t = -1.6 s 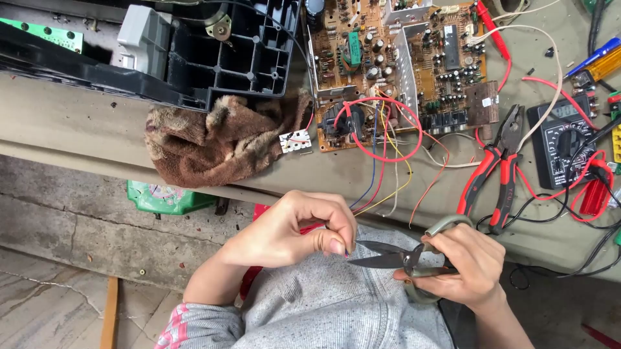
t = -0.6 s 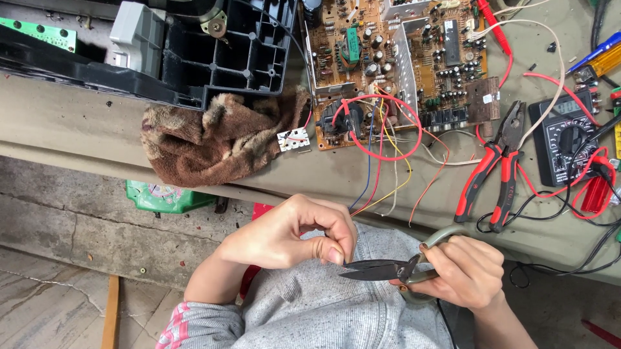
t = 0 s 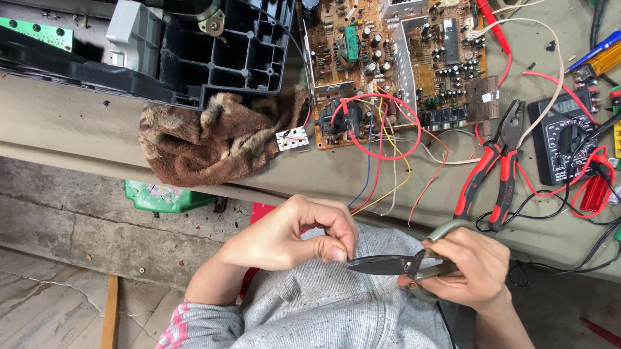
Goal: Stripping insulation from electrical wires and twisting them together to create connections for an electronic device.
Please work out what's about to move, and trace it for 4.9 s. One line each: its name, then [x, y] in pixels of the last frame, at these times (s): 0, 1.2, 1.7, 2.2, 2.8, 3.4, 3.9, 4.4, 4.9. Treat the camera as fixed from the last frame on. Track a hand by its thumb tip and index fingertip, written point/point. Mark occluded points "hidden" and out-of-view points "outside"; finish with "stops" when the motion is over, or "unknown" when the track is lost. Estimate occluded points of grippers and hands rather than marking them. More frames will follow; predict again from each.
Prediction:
scissors with grey-green handles: [413, 266] [442, 279] [593, 144] [542, 145] stops
pliers with red and black handles: [499, 154] [499, 154] [499, 154] [499, 154] [518, 188] [443, 267] [441, 262] [437, 260] [434, 261]
bunch of thin blue, red and yellow wires: [367, 198] [381, 189] [386, 192] [383, 190] [380, 193] [387, 192] [380, 192] [372, 192] [369, 191]
left hand: [349, 254]/[346, 257] [365, 226]/[367, 218] [363, 223]/[362, 224] [359, 223]/[359, 225] [354, 226]/[354, 227] [372, 239]/[373, 236] [370, 247]/[371, 248] [361, 246]/[362, 248] [359, 247]/[358, 250]
right hand: [397, 282]/[429, 241] [442, 291]/[436, 292] [559, 165]/[606, 165] [482, 188]/[510, 192] [536, 221]/[513, 187] [432, 299]/[436, 286] [428, 272]/[448, 268] [431, 276]/[453, 268] [431, 280]/[458, 269]

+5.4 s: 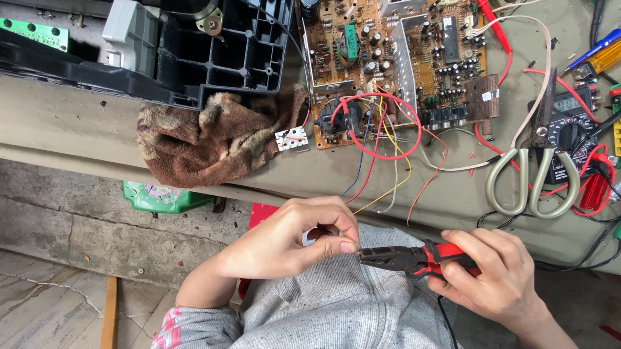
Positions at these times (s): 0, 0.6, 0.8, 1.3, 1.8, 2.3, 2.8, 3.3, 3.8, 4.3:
pliers with red and black handles: [432, 261] [436, 266] [437, 270] [439, 268] [432, 271] [441, 293] [426, 304] [419, 306] [455, 279] [431, 259]
left hand: [354, 247]/[352, 249] [358, 247]/[360, 246] [356, 246]/[360, 250] [351, 243]/[362, 249] [337, 225]/[362, 245] [342, 241]/[371, 246] [342, 246]/[365, 259] [342, 246]/[363, 263] [359, 249]/[357, 245] [358, 251]/[355, 251]
right hand: [428, 279]/[453, 267] [435, 274]/[461, 277] [431, 293]/[460, 279] [431, 283]/[459, 280] [434, 293]/[454, 287] [463, 318]/[463, 337] [457, 309]/[472, 333] [447, 308]/[459, 333] [449, 309]/[445, 299] [431, 294]/[439, 264]

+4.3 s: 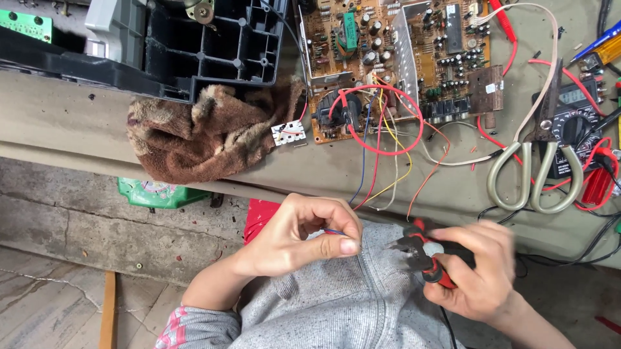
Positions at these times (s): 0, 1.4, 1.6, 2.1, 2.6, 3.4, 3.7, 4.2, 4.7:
pliers with red and black handles: [432, 255] [433, 249] [432, 250] [437, 257] [434, 254] [434, 286] [436, 295] [444, 290] [442, 258]
bunch of thin blue, red and yellow wires: [372, 189] [368, 190] [367, 189] [361, 188] [362, 187] [361, 182] [360, 182] [374, 188] [369, 188]
left hand: [356, 249]/[354, 249] [351, 241]/[349, 243] [351, 239]/[352, 244] [352, 243]/[351, 245] [358, 241]/[353, 242] [353, 229]/[360, 241] [342, 227]/[366, 241] [362, 233]/[359, 233] [358, 239]/[355, 238]
right hand: [431, 292]/[439, 260] [414, 264]/[438, 252] [418, 264]/[444, 254] [437, 252]/[446, 256] [428, 277]/[456, 259] [440, 312]/[467, 314] [456, 314]/[455, 343] [461, 328]/[462, 329] [430, 277]/[455, 263]

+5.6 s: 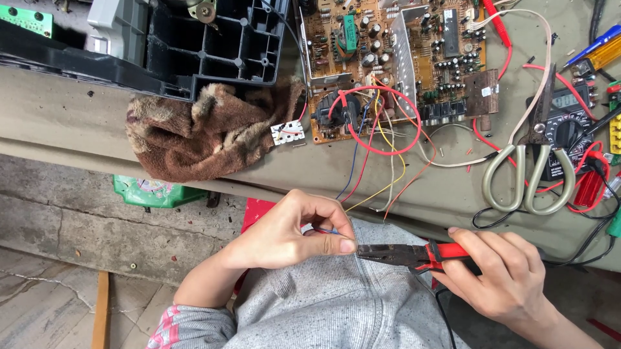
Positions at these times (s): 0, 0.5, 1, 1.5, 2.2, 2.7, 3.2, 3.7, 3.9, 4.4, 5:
pliers with red and black handles: [433, 257] [434, 258] [429, 266] [431, 289] [418, 305] [430, 274] [446, 253] [440, 247] [439, 247] [439, 251] [431, 268]
bunch of thin blue, red and yellow wires: [358, 187] [361, 187] [357, 184] [354, 185] [382, 189] [371, 188] [371, 187] [367, 187] [365, 187] [361, 187] [359, 187]
left hand: [354, 248]/[351, 245] [359, 243]/[354, 245] [336, 227]/[357, 244] [356, 254]/[361, 252] [356, 245]/[358, 258] [358, 229]/[355, 223] [359, 227]/[355, 231] [361, 228]/[355, 232] [361, 228]/[355, 231] [361, 231]/[354, 234] [357, 233]/[365, 245]
right hand: [427, 271]/[450, 260] [428, 277]/[458, 266] [433, 280]/[447, 278] [434, 310]/[456, 311] [445, 322]/[459, 334] [462, 319]/[447, 329] [433, 268]/[450, 255] [429, 259]/[454, 251] [427, 263]/[452, 248] [433, 275]/[465, 258] [437, 290]/[447, 280]

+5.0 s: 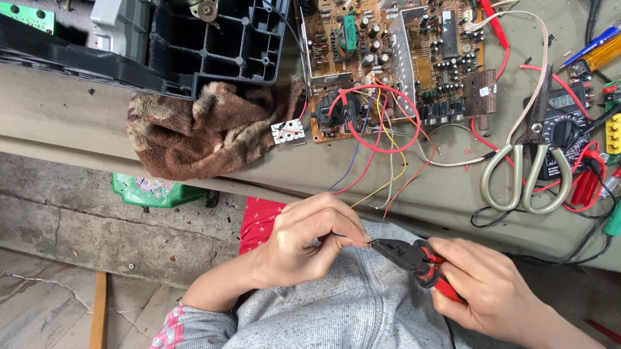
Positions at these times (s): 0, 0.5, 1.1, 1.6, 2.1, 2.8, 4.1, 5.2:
pliers with red and black handles: [429, 264] [436, 303] [456, 266] [447, 238] [424, 269] [428, 250] [422, 247] [422, 250]
bunch of thin blue, red and yellow wires: [358, 182] [370, 183] [399, 216] [410, 213] [390, 207] [357, 187] [345, 179] [352, 181]
left hand: [356, 227]/[363, 239] [349, 232]/[367, 253] [365, 274]/[366, 268] [395, 281]/[389, 261] [347, 236]/[342, 235] [345, 230]/[340, 235] [338, 226]/[337, 231] [345, 234]/[341, 234]
right hand: [434, 285]/[444, 276] [457, 325]/outside [452, 313]/[425, 315] [421, 272]/[400, 265] [419, 314]/[394, 312] [406, 247]/[418, 237] [414, 237]/[430, 255] [412, 268]/[437, 258]

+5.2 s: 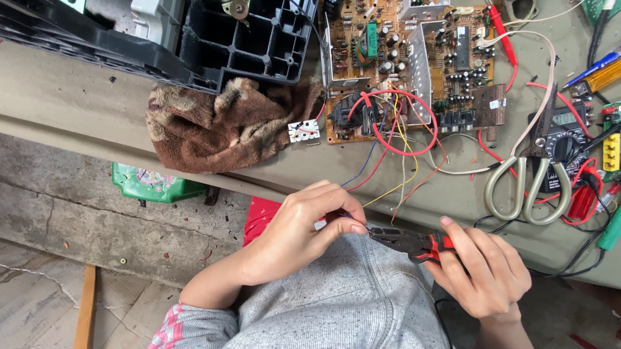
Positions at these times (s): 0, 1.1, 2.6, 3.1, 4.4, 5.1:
pliers with red and black handles: [433, 247] [427, 283] [427, 236] [425, 236] [423, 236] [419, 237]
bunch of thin blue, red and yellow wires: [373, 176] [381, 180] [389, 189] stops
left hand: [364, 226]/[360, 227] [354, 242]/[367, 257] [358, 209]/[356, 213] [360, 210]/[354, 210] [368, 220]/[369, 211] [367, 222]/[367, 213]
right hand: [424, 264]/[446, 255] [420, 296]/[449, 294] [410, 248]/[421, 242] [404, 251]/[426, 240] [405, 238]/[421, 237] [407, 239]/[421, 243]

